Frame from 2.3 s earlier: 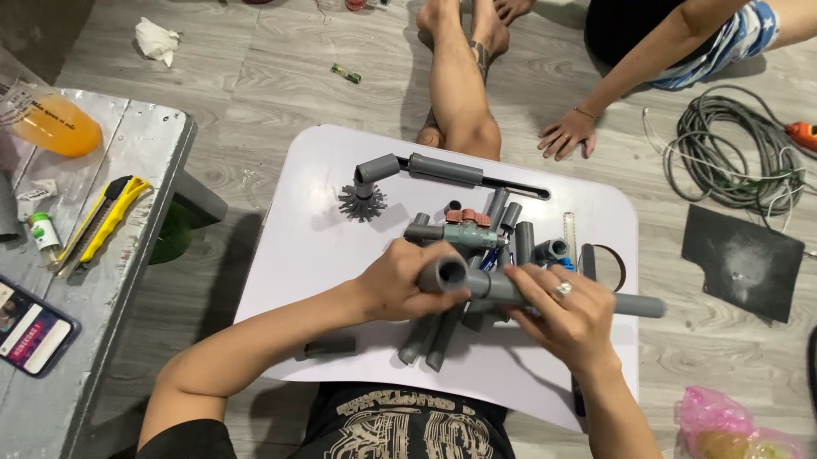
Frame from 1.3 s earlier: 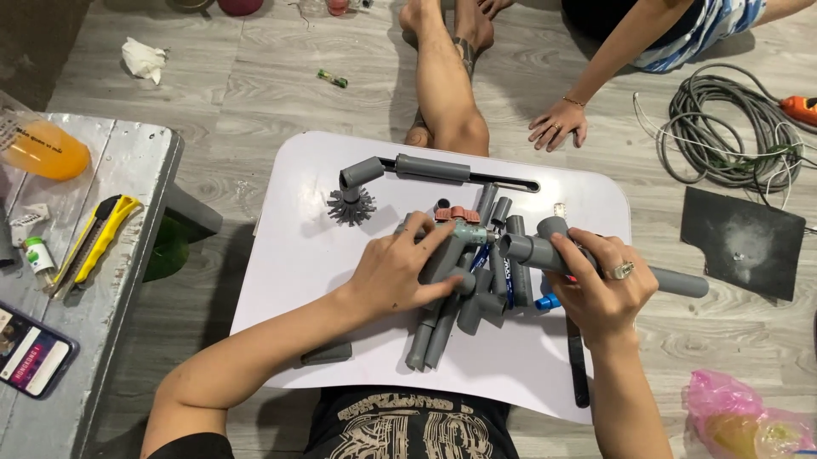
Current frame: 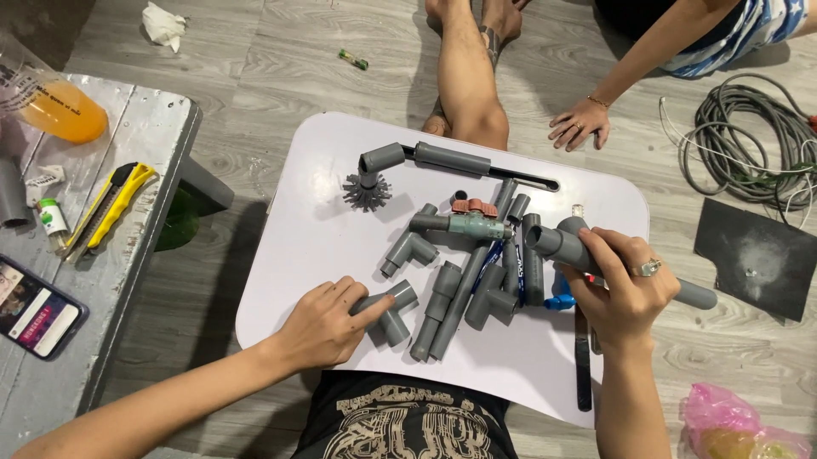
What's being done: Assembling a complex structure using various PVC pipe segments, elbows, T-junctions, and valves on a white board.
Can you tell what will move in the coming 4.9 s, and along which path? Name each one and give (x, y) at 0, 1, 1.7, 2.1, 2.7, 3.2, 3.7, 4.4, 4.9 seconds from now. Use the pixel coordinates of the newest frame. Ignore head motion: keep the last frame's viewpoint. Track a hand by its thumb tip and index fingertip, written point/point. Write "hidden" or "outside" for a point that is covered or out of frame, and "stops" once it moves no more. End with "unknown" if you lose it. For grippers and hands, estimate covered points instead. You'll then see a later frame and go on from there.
large gray PVC tee with reducer: (569, 246) (579, 247) (513, 261) (497, 252) (491, 261) (476, 268) (471, 219) stops
long gray PVC pipe: (664, 286) (676, 288) (639, 290) (613, 272) (613, 282) (650, 284) (624, 259) (616, 271) (621, 271)
left hand: (358, 318)/(389, 299) (446, 178)/(461, 184) (486, 263)/(501, 246) (474, 241)/(492, 225) (479, 268)/(471, 235) (473, 281)/(465, 265) (462, 230)/(471, 211) (469, 220)/(467, 226) (470, 222)/(467, 226)
right hand: (565, 245)/(585, 234) (582, 246)/(590, 232) (543, 260)/(536, 245) (555, 257)/(569, 235) (566, 264)/(550, 255) (615, 244)/(620, 253) (605, 233)/(637, 211) (601, 243)/(633, 230) (614, 249)/(635, 230)

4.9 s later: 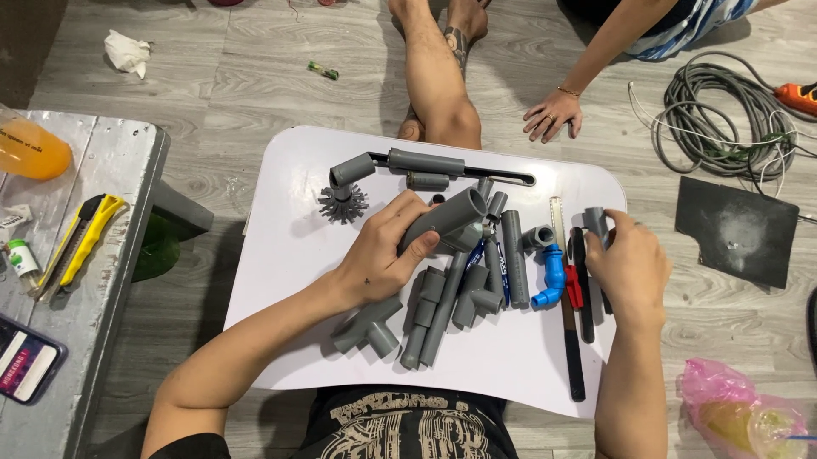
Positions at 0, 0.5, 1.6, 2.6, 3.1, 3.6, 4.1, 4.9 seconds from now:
large gray PVC tee with reducer: (443, 221) (447, 222) (450, 230) (453, 237) (455, 236) (453, 237) (453, 237) (468, 274)
long gray PVC pipe: (600, 258) (595, 251) (609, 244) (608, 243) (597, 251) (585, 262) stops
left hand: (440, 224)/(439, 228) (444, 228)/(442, 229) (452, 238)/(445, 235) (455, 250)/(445, 243) (452, 248)/(444, 244) (455, 249)/(447, 245) (449, 251)/(446, 238) (465, 293)/(474, 248)
right hand: (591, 236)/(610, 215) (588, 230)/(596, 212) (590, 246)/(609, 226) (591, 243)/(610, 224) (587, 238)/(609, 221) (573, 243)/(601, 222) (580, 235)/(612, 219) (498, 293)/(512, 281)

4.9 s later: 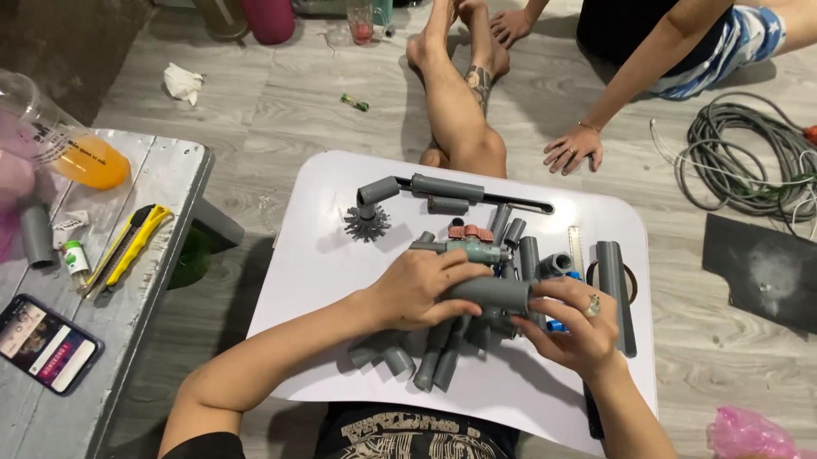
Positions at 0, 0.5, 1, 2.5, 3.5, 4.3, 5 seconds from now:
large gray PVC tee with reducer: (485, 295) (502, 312) (524, 304) (516, 271) (524, 276) (520, 286) (513, 280)
left hand: (482, 313)/(492, 270) (493, 333)/(494, 278) (481, 301)/(486, 265) (467, 277)/(478, 275) (483, 293)/(488, 270) (484, 300)/(479, 266) (478, 268)/(479, 246)
right hand: (515, 315)/(529, 304) (499, 313)/(501, 307) (518, 308)/(521, 301) (515, 315)/(508, 280) (532, 302)/(521, 295) (524, 305)/(506, 313) (505, 291)/(525, 269)

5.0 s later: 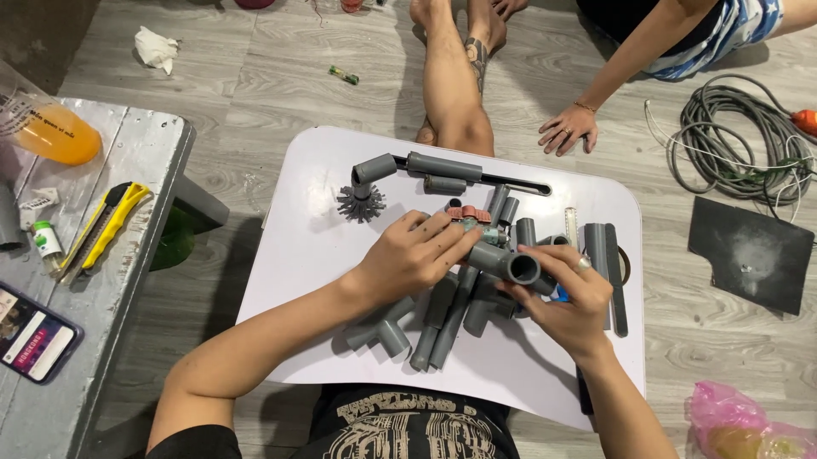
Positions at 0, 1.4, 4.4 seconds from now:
large gray PVC tee with reducer: (511, 264) (648, 230) (602, 239)
left hand: (476, 252)/(477, 229) (460, 357)/(478, 313) outside
right hand: (502, 275)/(523, 253) (642, 229)/(666, 234) (590, 242)/(617, 234)

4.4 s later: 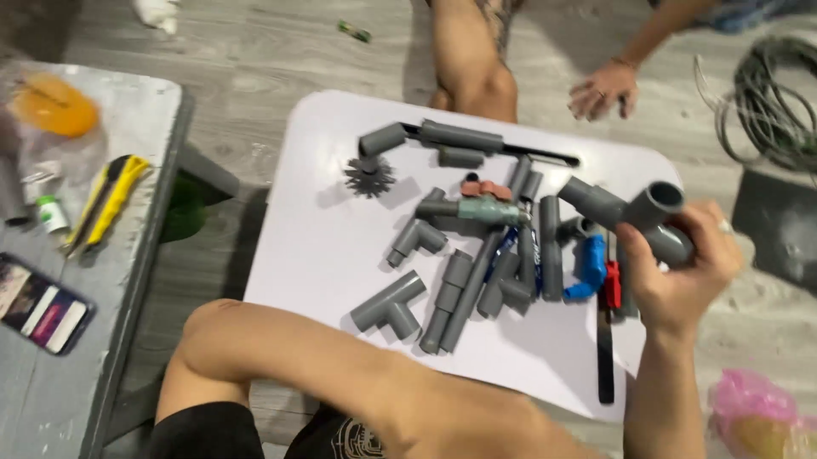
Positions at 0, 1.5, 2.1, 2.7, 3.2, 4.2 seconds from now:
large gray PVC tee with reducer: (638, 222) (594, 242) (592, 242) (599, 241) (597, 238) (580, 253)
gray PVC tee fitting: (389, 305) (389, 305) (389, 305) (389, 305) (389, 305) (441, 213)
left hand: outside (475, 295)/(482, 264) (480, 312)/(504, 275) (472, 265)/(464, 246) (459, 253)/(425, 240) (468, 217)/(468, 194)
right hand: (625, 225)/(656, 215) (585, 248)/(617, 210) (577, 248)/(612, 206) (585, 247)/(620, 205) (591, 243)/(621, 204) (563, 264)/(604, 248)

